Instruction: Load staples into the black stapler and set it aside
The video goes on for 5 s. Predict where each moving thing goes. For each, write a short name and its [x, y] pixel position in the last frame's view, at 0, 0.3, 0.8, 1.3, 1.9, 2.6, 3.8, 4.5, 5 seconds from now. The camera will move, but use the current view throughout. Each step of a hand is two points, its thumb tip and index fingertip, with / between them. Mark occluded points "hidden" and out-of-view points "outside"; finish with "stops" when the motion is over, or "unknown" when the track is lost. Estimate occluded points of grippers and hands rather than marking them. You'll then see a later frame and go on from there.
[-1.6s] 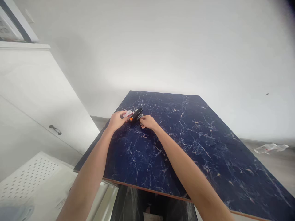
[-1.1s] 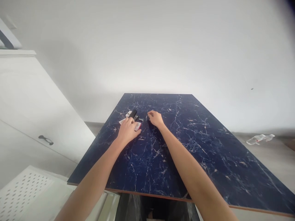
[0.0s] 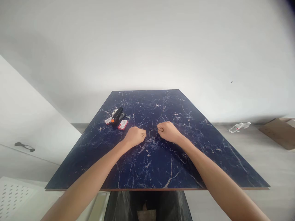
black stapler with orange button: [117, 117] [117, 117] [117, 117] [117, 117] [118, 115] [145, 127] stops
red and white staple box: [123, 125] [123, 125] [123, 125] [123, 125] [123, 125] [140, 138] [139, 141] stops
red and white staple box: [108, 120] [108, 120] [108, 120] [108, 120] hidden hidden [134, 125] [134, 123] [134, 123]
small white box with a picture: [114, 112] [114, 112] [114, 112] [114, 112] [115, 111] [146, 121] stops
silver strip of staples: [128, 117] [128, 117] [128, 117] [128, 117] [128, 117] [128, 117] [128, 117] [154, 136] [157, 140]
left hand: [143, 134]/[139, 139] [142, 133]/[140, 138] [151, 135]/[150, 132] [152, 138]/[154, 128] [120, 121]/[117, 113] [144, 134]/[145, 121] [134, 128]/[137, 128] [137, 136]/[139, 125] [138, 133]/[139, 124]
right hand: [163, 130]/[166, 130] [162, 136]/[163, 138] [155, 132]/[156, 131] [154, 136]/[152, 124] [155, 134]/[153, 125] [153, 132]/[150, 122] [152, 131]/[154, 130] [153, 135]/[160, 138] [160, 140]/[157, 141]

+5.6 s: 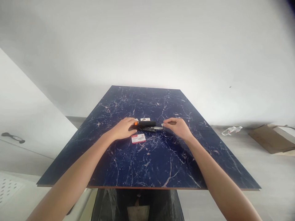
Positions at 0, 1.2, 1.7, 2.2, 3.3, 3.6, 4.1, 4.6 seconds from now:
silver strip of staples: [163, 125] [157, 127] [156, 127] [155, 128] [158, 128] stops
right hand: [163, 124]/[163, 123] [160, 127]/[157, 127] [159, 128]/[157, 129] [158, 128]/[156, 129] [158, 129]/[159, 128] [158, 129]/[158, 129] [160, 129]/[159, 128] [166, 131]/[164, 125]

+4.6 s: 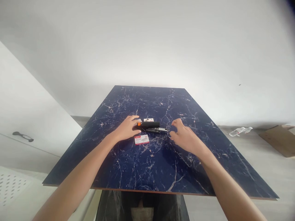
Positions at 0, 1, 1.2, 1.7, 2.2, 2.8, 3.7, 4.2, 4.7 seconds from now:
black stapler with orange button: [149, 126] [148, 125] [149, 124] [157, 129] stops
red and white staple box: [142, 139] [142, 139] [142, 139] [144, 145] [150, 140] [150, 137] [150, 140] stops
red and white staple box: [139, 120] [139, 120] [139, 120] [139, 120] [139, 120] [139, 120] [150, 131] [150, 133] [150, 134]
left hand: [141, 130]/[141, 123] [142, 132]/[141, 124] [144, 134]/[142, 126] [147, 153]/[150, 144] [154, 147]/[156, 131] [152, 144]/[155, 129] [151, 140]/[151, 121] [152, 143]/[153, 122] [148, 125]/[148, 117]
right hand: [170, 133]/[168, 126] [165, 143]/[164, 138] [163, 137]/[163, 133] [164, 122]/[160, 128] [161, 128]/[162, 132] [161, 128]/[161, 133] [161, 128]/[160, 132] stops

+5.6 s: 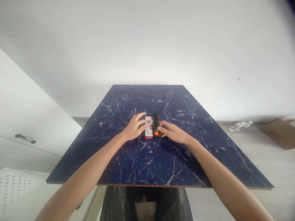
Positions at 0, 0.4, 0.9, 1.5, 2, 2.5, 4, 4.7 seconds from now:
black stapler with orange button: [156, 125] [156, 124] [189, 113] [201, 111] stops
red and white staple box: [149, 132] [149, 132] [184, 117] [194, 116] stops
small white box with a picture: [149, 122] [149, 123] [183, 111] [190, 109] stops
left hand: [147, 126]/[151, 121] [151, 141]/[151, 116] [186, 125]/[183, 106] [180, 122]/[178, 109] [155, 143]/[157, 124] [155, 147]/[158, 128] [147, 140]/[147, 124] [145, 135]/[147, 125]
right hand: [158, 127]/[160, 130] [156, 127]/[158, 125] [190, 114]/[190, 108] [201, 103]/[199, 101] [150, 150]/[148, 122] [154, 152]/[149, 124] [160, 141]/[155, 125] [161, 137]/[156, 125]

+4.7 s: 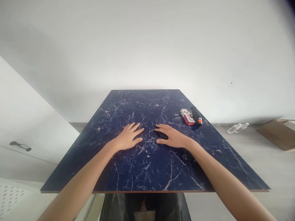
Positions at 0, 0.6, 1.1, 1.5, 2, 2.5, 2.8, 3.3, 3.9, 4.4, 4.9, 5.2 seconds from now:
black stapler with orange button: [196, 117] [196, 117] [196, 117] [196, 114] [151, 114] [109, 119] [110, 118] [112, 119] [116, 119] stops
red and white staple box: [189, 120] [189, 120] [189, 119] [189, 119] [145, 121] hidden hidden hidden hidden hidden hidden hidden
small white box with a picture: [185, 113] [185, 113] [185, 113] [185, 113] [145, 113] [105, 116] stops
right hand: [158, 141]/[154, 129] [158, 143]/[154, 129] [174, 118]/[173, 111] [195, 118]/[196, 117] [150, 119]/[153, 115] [109, 115]/[115, 113] [120, 112]/[119, 111] [127, 116]/[123, 111] [125, 119]/[123, 116] [126, 119]/[125, 116] [131, 119]/[127, 118] [132, 120]/[128, 116]

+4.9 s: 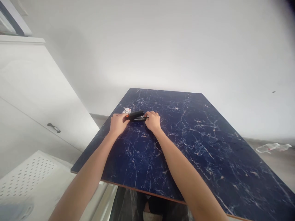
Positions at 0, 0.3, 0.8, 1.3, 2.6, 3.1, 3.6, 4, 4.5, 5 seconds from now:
red and white staple box: hidden hidden hidden hidden [122, 112] [122, 115] [122, 118] [122, 119] stops
silver strip of staples: hidden hidden [149, 116] hidden [143, 121] stops
left hand: [128, 120]/[129, 114] [128, 120]/[129, 114] [128, 120]/[129, 114] [129, 120]/[129, 114] [124, 115]/[122, 110] [130, 115]/[128, 113] [119, 118]/[120, 117] [130, 118]/[135, 117] [174, 148]/[177, 137] [174, 151]/[175, 136]
right hand: [150, 119]/[146, 117] [151, 119]/[147, 115] [155, 113]/[154, 111] [145, 119]/[142, 121] [146, 121]/[143, 120] [146, 121]/[142, 121] [146, 121]/[143, 121] [154, 121]/[150, 119] [183, 150]/[178, 131] [176, 152]/[173, 134]

